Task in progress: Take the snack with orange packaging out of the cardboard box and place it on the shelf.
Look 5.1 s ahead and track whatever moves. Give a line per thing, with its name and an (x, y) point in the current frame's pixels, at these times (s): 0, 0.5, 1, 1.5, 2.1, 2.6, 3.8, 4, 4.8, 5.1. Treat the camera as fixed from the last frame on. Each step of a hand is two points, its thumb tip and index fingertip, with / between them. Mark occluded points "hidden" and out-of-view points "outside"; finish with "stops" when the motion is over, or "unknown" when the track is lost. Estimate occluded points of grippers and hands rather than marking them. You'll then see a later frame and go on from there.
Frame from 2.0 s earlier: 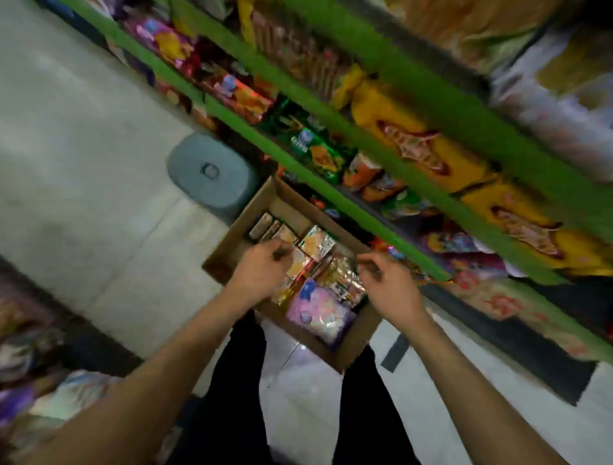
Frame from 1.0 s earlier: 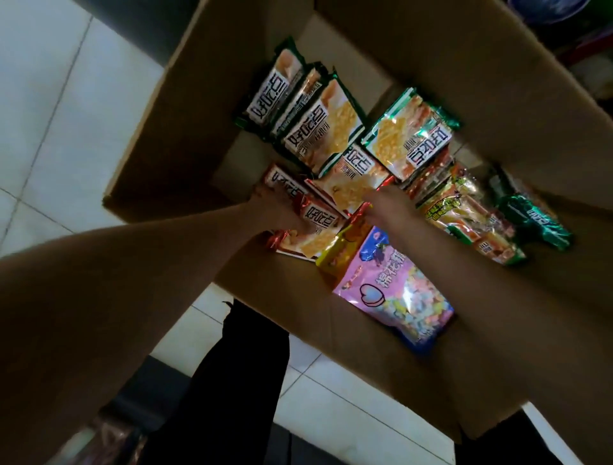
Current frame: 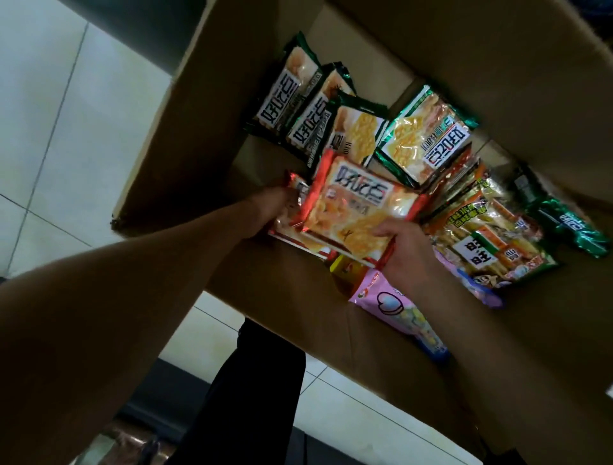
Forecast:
orange biscuit packet: (356, 208) (330, 219) (355, 238) hidden hidden hidden hidden hidden hidden hidden
orange biscuit packet: (299, 230) (314, 254) (344, 304) hidden hidden hidden hidden hidden hidden hidden
left hand: (299, 197)/(305, 202) (295, 166)/(327, 200) (281, 147)/(354, 196) unknown
right hand: (365, 238)/(364, 225) (380, 189)/(351, 204) (452, 193)/(377, 217) unknown

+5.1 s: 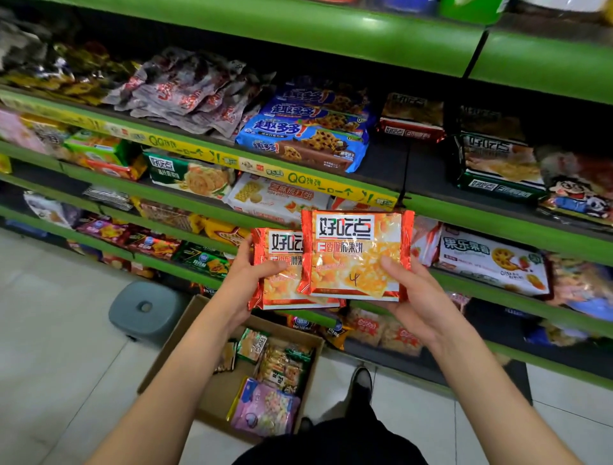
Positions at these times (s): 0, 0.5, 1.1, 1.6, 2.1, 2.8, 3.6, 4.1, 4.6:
orange biscuit packet: (355, 255) (354, 261) (357, 267) (362, 272) (368, 272) (361, 285) (361, 277) (361, 272) (420, 157)
orange biscuit packet: (285, 269) (282, 275) (284, 274) (288, 278) (306, 304) (306, 305) (294, 292) (291, 282) (305, 246)
left hand: (289, 268)/(264, 234) (287, 275)/(264, 242) (289, 276)/(267, 238) (296, 280)/(272, 240) (300, 289)/(282, 250) (296, 290)/(277, 249) (296, 288)/(271, 245) (297, 278)/(270, 235) (294, 243)/(280, 212)
right hand: (376, 263)/(373, 247) (376, 272)/(372, 256) (377, 277)/(371, 259) (382, 281)/(374, 267) (373, 303)/(379, 267) (367, 306)/(375, 269) (380, 276)/(370, 270) (381, 273)/(375, 261) (444, 172)/(438, 176)

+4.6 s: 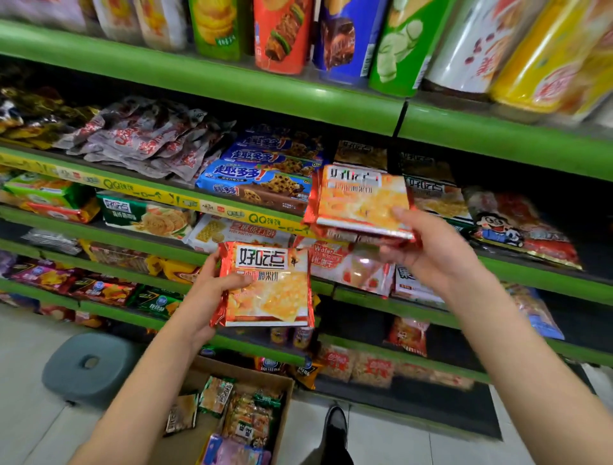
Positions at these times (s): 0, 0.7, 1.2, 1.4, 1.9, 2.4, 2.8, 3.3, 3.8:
orange biscuit packet: (364, 201) (359, 149) (353, 153) (351, 152) (347, 153) (362, 149) stops
orange biscuit packet: (267, 285) (254, 280) (262, 285) (264, 284) (265, 290) (274, 277) (296, 276) (312, 316) (357, 301)
orange biscuit packet: hidden hidden hidden hidden hidden hidden hidden (280, 270) (249, 290)
left hand: (255, 283)/(241, 252) (243, 281)/(229, 252) (251, 284)/(234, 252) (253, 283)/(238, 251) (254, 289)/(237, 256) (260, 272)/(245, 243) (242, 243)/(270, 245) (275, 282)/(278, 277) (233, 269)/(239, 267)
right hand: (387, 213)/(382, 216) (355, 170)/(377, 144) (359, 156)/(359, 139) (352, 164)/(359, 138) (358, 173)/(353, 138) (324, 209)/(326, 192) (319, 278)/(323, 271) (328, 306)/(322, 298) (377, 287)/(369, 282)

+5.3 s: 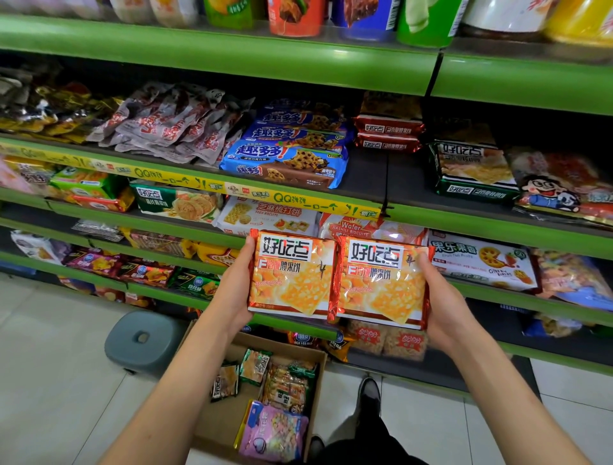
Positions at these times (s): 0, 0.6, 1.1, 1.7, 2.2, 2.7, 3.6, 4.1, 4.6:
orange biscuit packet: (380, 282) (382, 281) (383, 281) (383, 281) (395, 271) (341, 268) (354, 228) (404, 158) (391, 142)
orange biscuit packet: (292, 274) (294, 273) (294, 273) (296, 273) (289, 270) (295, 272) (344, 275) (393, 195) (380, 187)
left hand: (254, 236)/(281, 244) (255, 235)/(283, 241) (257, 233)/(284, 240) (258, 234)/(286, 242) (274, 250)/(276, 247) (316, 236)/(308, 231) (319, 198)/(327, 217) (402, 193)/(371, 141) (368, 167)/(365, 129)
right hand: (416, 255)/(390, 264) (418, 254)/(393, 262) (417, 254)/(392, 262) (418, 253)/(394, 260) (431, 243)/(403, 252) (369, 236)/(362, 235) (357, 277)/(390, 221) (402, 194)/(428, 160) (403, 182)/(431, 138)

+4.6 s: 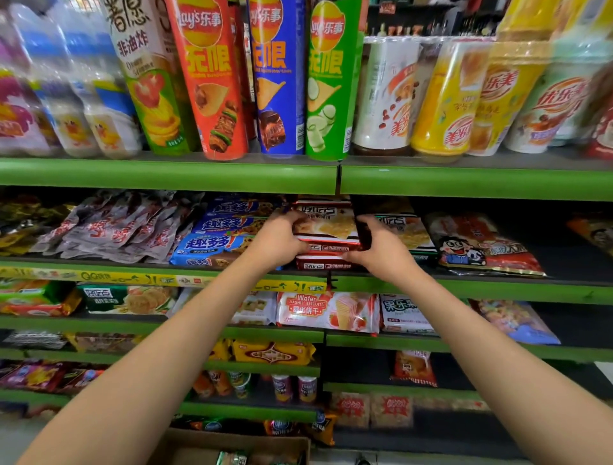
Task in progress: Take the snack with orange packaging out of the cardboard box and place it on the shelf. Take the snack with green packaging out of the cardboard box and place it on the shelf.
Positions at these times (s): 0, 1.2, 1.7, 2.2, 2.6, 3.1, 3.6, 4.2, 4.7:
left hand: (308, 247)/(302, 214) (304, 241)/(291, 215) (248, 361)/(253, 364) outside outside outside outside outside outside
right hand: (340, 257)/(358, 217) (347, 245)/(364, 218) (292, 348)/(291, 352) outside outside outside outside outside outside

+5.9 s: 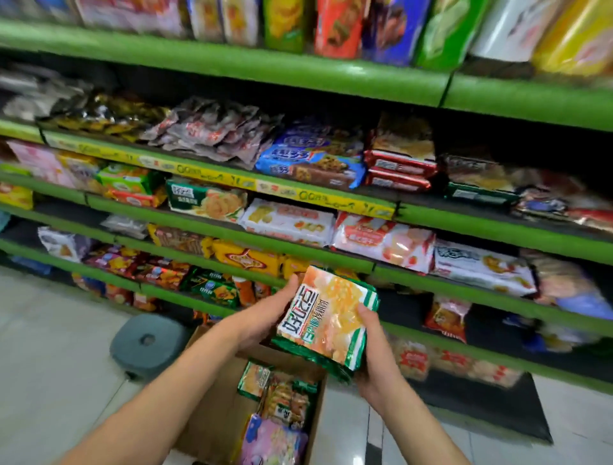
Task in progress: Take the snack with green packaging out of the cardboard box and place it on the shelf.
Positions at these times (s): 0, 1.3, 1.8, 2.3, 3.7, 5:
green biscuit packet: (326, 317) (475, 272) (421, 247) (408, 243) (433, 256) (458, 255)
pair of green biscuit packets: (311, 353) (384, 279) (352, 255) (346, 236) (363, 240) (375, 242)
left hand: (303, 277)/(317, 293) (383, 263)/(367, 237) (364, 246)/(350, 221) (356, 232)/(341, 204) (375, 236)/(363, 207) (388, 235)/(379, 206)
right hand: (353, 308)/(334, 313) (484, 289)/(470, 283) (460, 254)/(434, 251) (442, 250)/(423, 253) (459, 272)/(440, 261) (486, 275)/(468, 262)

